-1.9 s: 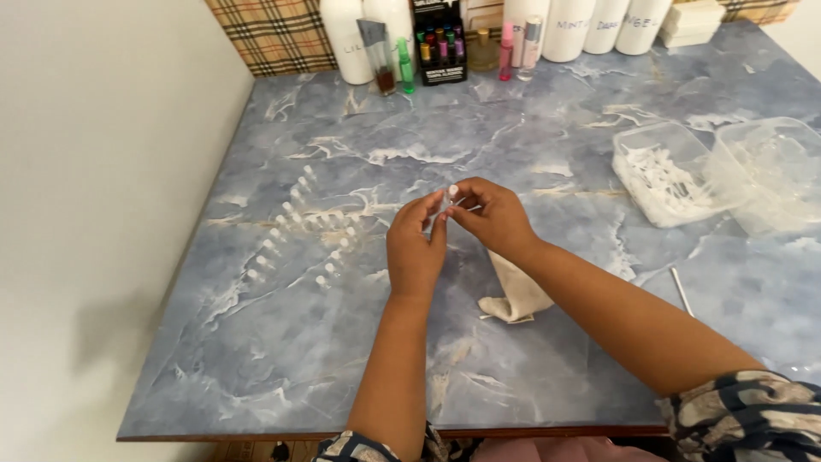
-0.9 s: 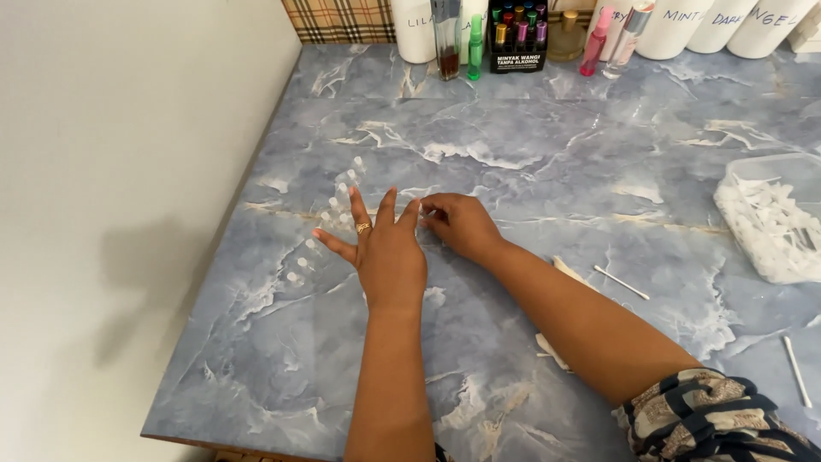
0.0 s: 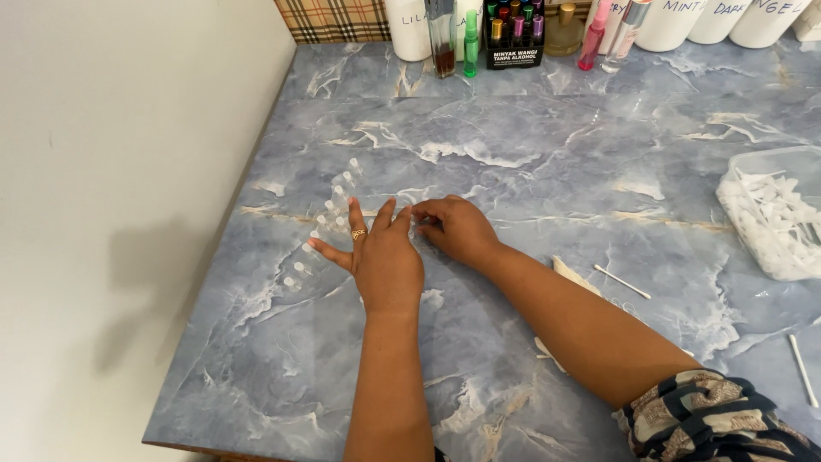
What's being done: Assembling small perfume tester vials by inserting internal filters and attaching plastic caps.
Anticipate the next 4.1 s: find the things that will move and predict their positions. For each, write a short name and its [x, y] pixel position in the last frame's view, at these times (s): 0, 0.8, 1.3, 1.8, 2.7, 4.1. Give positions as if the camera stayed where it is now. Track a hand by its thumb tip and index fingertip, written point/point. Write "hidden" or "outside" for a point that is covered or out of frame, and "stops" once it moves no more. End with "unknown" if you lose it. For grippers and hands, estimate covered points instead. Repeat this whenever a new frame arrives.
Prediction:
left hand: [389, 240]/[406, 208] [392, 235]/[407, 206] [505, 246]/[539, 218] [589, 300]/[588, 244] [596, 310]/[597, 259] [607, 284]/[612, 255]
right hand: [421, 232]/[415, 217] [422, 232]/[416, 217] [482, 204]/[472, 181] [571, 295]/[565, 270] [575, 297]/[567, 274] [593, 293]/[586, 270]

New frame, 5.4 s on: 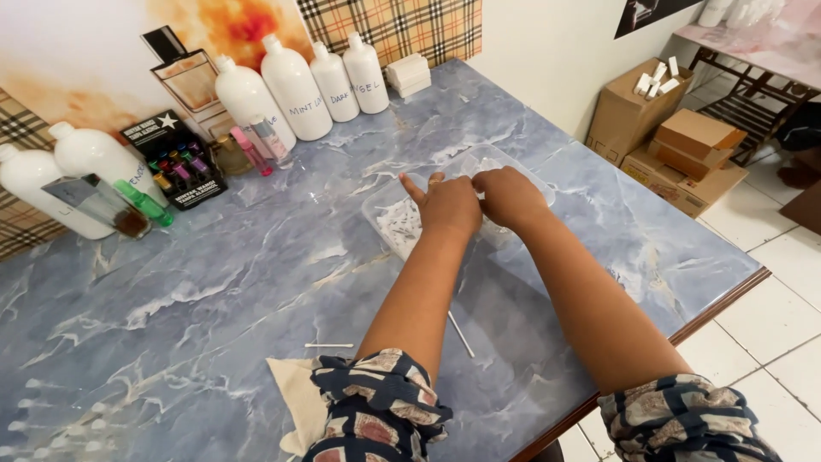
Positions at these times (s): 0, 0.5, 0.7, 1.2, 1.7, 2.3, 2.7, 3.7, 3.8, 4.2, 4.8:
small clear uncapped vial: hidden [477, 199] [481, 200] [480, 198] [477, 198] [471, 198] [358, 226] [309, 297] [310, 299] [302, 302] [293, 305]
left hand: [470, 202]/[467, 193] [481, 202]/[476, 197] [487, 209]/[481, 203] [477, 202]/[480, 190] [471, 224]/[472, 200] [467, 227]/[471, 196] [349, 243]/[347, 214] [299, 309]/[296, 295] [301, 310]/[299, 295] [302, 312]/[296, 296] [292, 318]/[277, 303]
right hand: [486, 211]/[478, 197] [490, 208]/[485, 201] [490, 210]/[486, 203] [484, 208]/[486, 199] [480, 209]/[485, 200] [477, 203]/[478, 194] [365, 234]/[373, 214] [316, 301]/[316, 282] [311, 302]/[313, 281] [307, 307]/[304, 288] [307, 306]/[302, 294]

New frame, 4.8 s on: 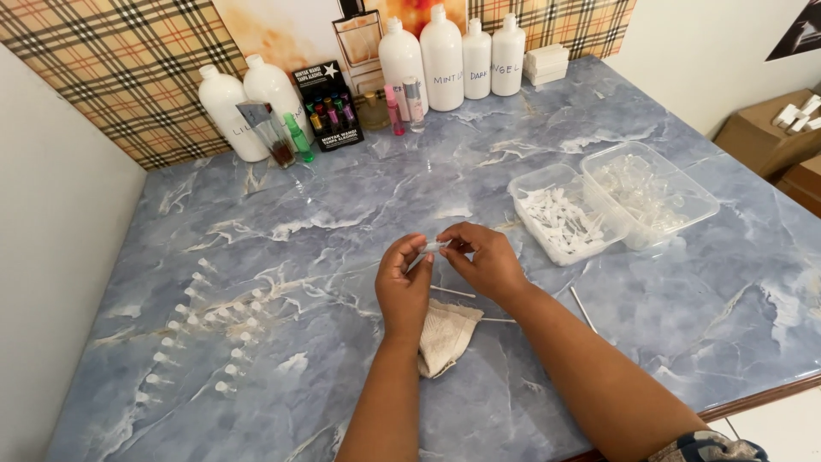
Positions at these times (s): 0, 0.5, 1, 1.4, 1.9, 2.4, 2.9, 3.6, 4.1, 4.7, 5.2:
right hand: [443, 250]/[441, 238] [448, 245]/[444, 234] [446, 237]/[442, 226] [439, 243]/[437, 227] [439, 243]/[438, 228] [441, 244]/[440, 233] [446, 237]/[444, 226] [439, 243]/[443, 229] [448, 234]/[441, 223] [451, 236]/[445, 223] [447, 230]/[447, 216]

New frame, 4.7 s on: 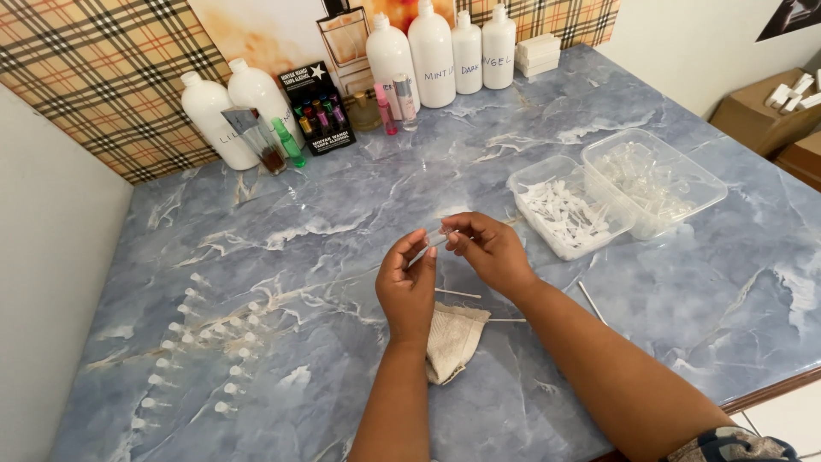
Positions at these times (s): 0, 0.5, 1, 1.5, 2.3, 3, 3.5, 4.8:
small clear uncapped vial: [436, 237] [441, 237] [434, 235] [434, 234] [437, 238] [418, 238] [384, 235] [427, 234]
cream cloth: [453, 339] [453, 339] [453, 339] [453, 339] [453, 339] [453, 339] [443, 356] [446, 270]
left hand: [432, 250]/[420, 233] [443, 252]/[429, 234] [443, 250]/[426, 228] [439, 249]/[425, 228] [445, 252]/[430, 230] [428, 248]/[410, 230] [394, 244]/[375, 231] [433, 251]/[420, 227]
right hand: [452, 236]/[445, 223] [448, 230]/[447, 216] [440, 239]/[440, 222] [440, 241]/[441, 227] [444, 231]/[442, 229] [439, 251]/[436, 244] [433, 330]/[422, 333] [441, 238]/[441, 230]

